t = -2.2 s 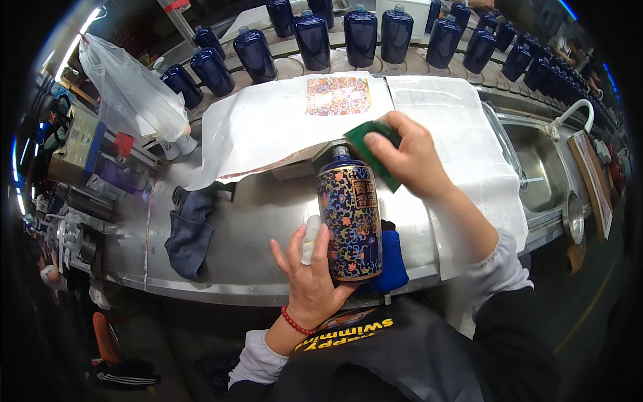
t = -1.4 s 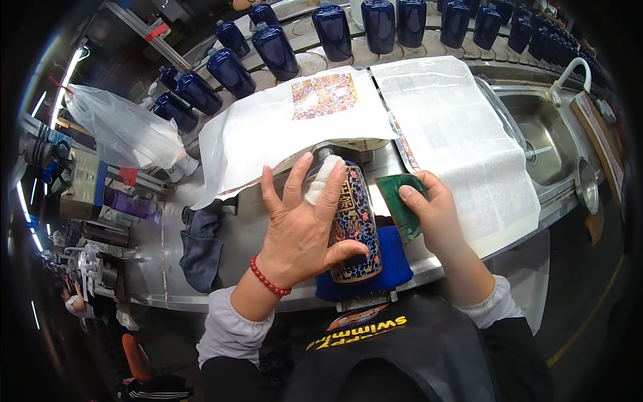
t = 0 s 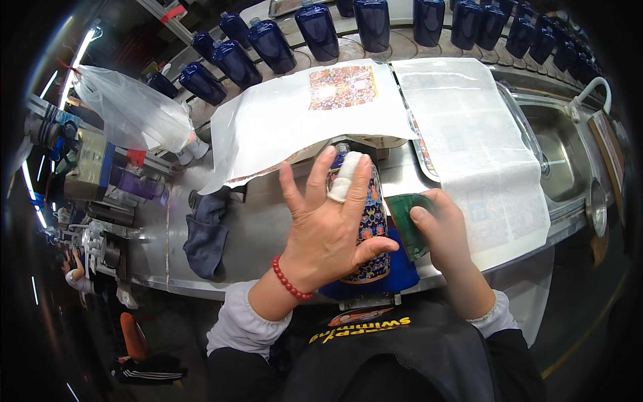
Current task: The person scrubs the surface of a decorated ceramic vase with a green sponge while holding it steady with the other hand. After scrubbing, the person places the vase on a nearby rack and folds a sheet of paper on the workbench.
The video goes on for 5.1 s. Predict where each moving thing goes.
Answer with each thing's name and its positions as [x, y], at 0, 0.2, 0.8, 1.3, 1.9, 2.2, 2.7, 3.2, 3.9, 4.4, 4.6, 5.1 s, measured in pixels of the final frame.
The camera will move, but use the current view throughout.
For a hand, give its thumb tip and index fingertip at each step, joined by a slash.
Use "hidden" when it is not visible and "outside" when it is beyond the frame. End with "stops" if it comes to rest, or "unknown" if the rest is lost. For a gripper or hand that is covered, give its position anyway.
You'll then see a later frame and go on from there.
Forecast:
flat green sponge scraper: [410, 223] [420, 223] [424, 245] [418, 257] [419, 247] [420, 246] [416, 251] [422, 253] [401, 255] stops
left hand: [399, 243]/[362, 160] [384, 258]/[344, 171] [356, 277]/[306, 227] [354, 275]/[315, 231] [357, 287]/[329, 238] [357, 287]/[331, 239] [362, 276]/[317, 229] [371, 272]/[324, 224] [375, 291]/[369, 263] [369, 295]/[363, 263] [372, 303]/[367, 268] [368, 295]/[367, 266]
right hand: [413, 209]/[411, 204] [422, 207]/[420, 203] [429, 233]/[426, 225] [420, 254]/[427, 231] [424, 247]/[426, 229] [424, 248]/[427, 229] [420, 250]/[422, 230] [424, 249]/[429, 218] [406, 240]/[398, 222] stops

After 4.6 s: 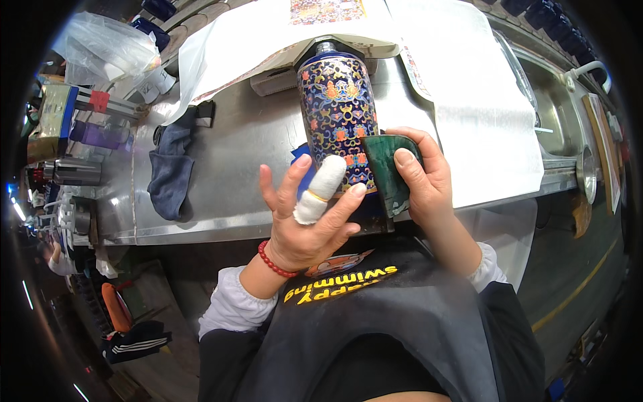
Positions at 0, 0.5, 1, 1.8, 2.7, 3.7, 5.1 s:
flat green sponge scraper: [391, 172] [391, 171] [392, 171] [392, 172] [394, 172] [396, 173] [431, 154]
left hand: [360, 230]/[352, 187] [354, 221]/[352, 185] [365, 222]/[359, 182] [359, 227]/[354, 186] [356, 221]/[334, 162] [363, 217]/[346, 160] [351, 210]/[339, 165]
right hand: [397, 153]/[387, 133] [398, 150]/[387, 134] [397, 152]/[387, 135] [397, 152]/[387, 134] [397, 152]/[387, 136] [399, 152]/[389, 136] [430, 148]/[437, 116]

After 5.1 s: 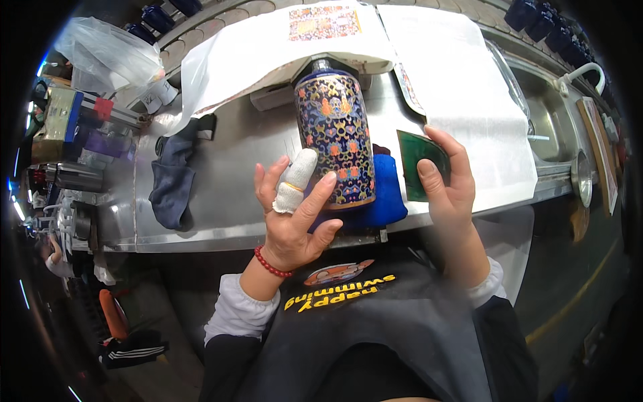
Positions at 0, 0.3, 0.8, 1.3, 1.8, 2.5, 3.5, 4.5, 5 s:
flat green sponge scraper: [422, 166] [417, 187] [404, 201] [388, 230] [390, 228] hidden [389, 227] [400, 219] [401, 219]
left hand: [345, 220]/[333, 178] [352, 230]/[353, 199] [352, 233]/[355, 209] [336, 208]/[331, 190] [333, 204]/[332, 193] unknown
right hand: [420, 160]/[427, 129] [417, 182]/[421, 146] [407, 194]/[405, 158] [392, 224]/[380, 196] [393, 220]/[382, 190] unknown

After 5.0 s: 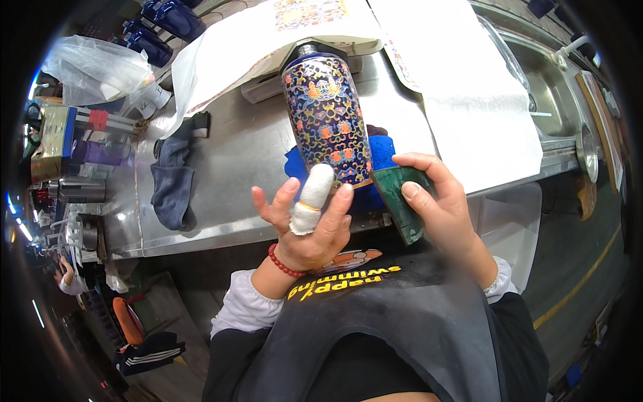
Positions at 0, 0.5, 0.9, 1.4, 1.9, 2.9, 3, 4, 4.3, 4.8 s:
flat green sponge scraper: [403, 201] [406, 197] [410, 178] [389, 142] [401, 165] [409, 160] [408, 158] [377, 115] [338, 53] [342, 131]
left hand: [343, 214]/[343, 189] [351, 220]/[356, 195] [366, 230]/[344, 175] [362, 205]/[331, 119] [332, 110]/[339, 65] [314, 112]/[305, 80] [319, 112]/[307, 79] [356, 204]/[307, 120] [341, 195]/[295, 141] [345, 191]/[298, 134]
right hand: [404, 189]/[393, 162] [410, 183]/[399, 157] [410, 163]/[404, 138] [383, 131]/[381, 112] [399, 156]/[399, 136] [408, 151]/[409, 131] [406, 150]/[408, 131] [389, 131]/[387, 112] [327, 94]/[320, 77] [348, 133]/[332, 121]

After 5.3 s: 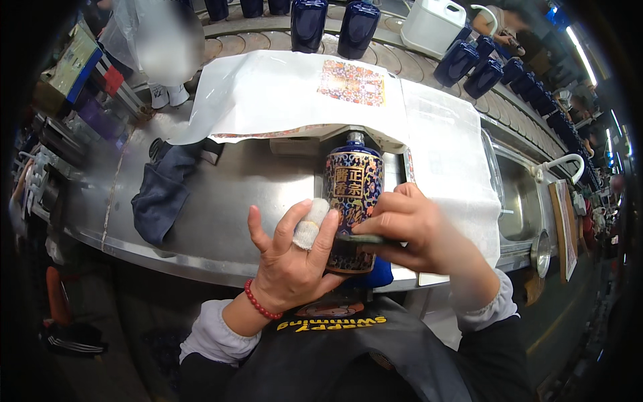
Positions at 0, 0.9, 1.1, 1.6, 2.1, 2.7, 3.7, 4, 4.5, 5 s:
flat green sponge scraper: [366, 240] [360, 271] [361, 253] [383, 248] [382, 239] [380, 166] [360, 218] [409, 176] [403, 193] [405, 202]
left hand: [352, 267]/[331, 211] [353, 271]/[318, 198] [354, 272]/[318, 196] [352, 275]/[317, 196] [357, 302]/[354, 222] [347, 276]/[317, 217] [358, 273]/[320, 206] [351, 276]/[327, 187] [367, 243]/[342, 158] [377, 241]/[342, 150]
right hand: [372, 222]/[363, 208] [366, 258]/[354, 247] [378, 250]/[372, 241] [390, 268]/[387, 251] [386, 252]/[382, 238] [378, 186]/[380, 173] [375, 214]/[368, 199] [401, 177]/[403, 169] [402, 188]/[403, 182] [407, 192]/[406, 189]

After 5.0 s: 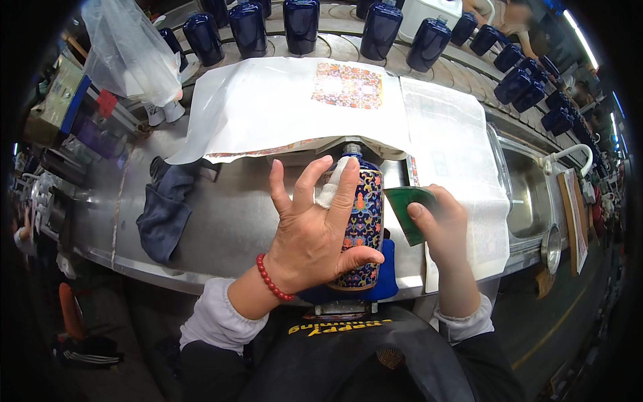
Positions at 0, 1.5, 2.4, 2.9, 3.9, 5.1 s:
decorated dark blue ceramic vase: [354, 223] [353, 218] [353, 218] [356, 223] [357, 234] [181, 317]
flat green sponge scraper: [410, 212] [369, 317] [378, 298] [378, 255] hidden hidden
left hand: [380, 259]/[340, 165] [345, 279]/[318, 228] [358, 280]/[318, 217] [355, 318]/[339, 246] [346, 148]/[362, 166] [179, 315]/[173, 317]
right hand: [411, 203]/[411, 198] [383, 306]/[375, 298] [387, 296]/[379, 289] [385, 243]/[383, 231] [376, 282]/[397, 247] [248, 276]/[218, 274]

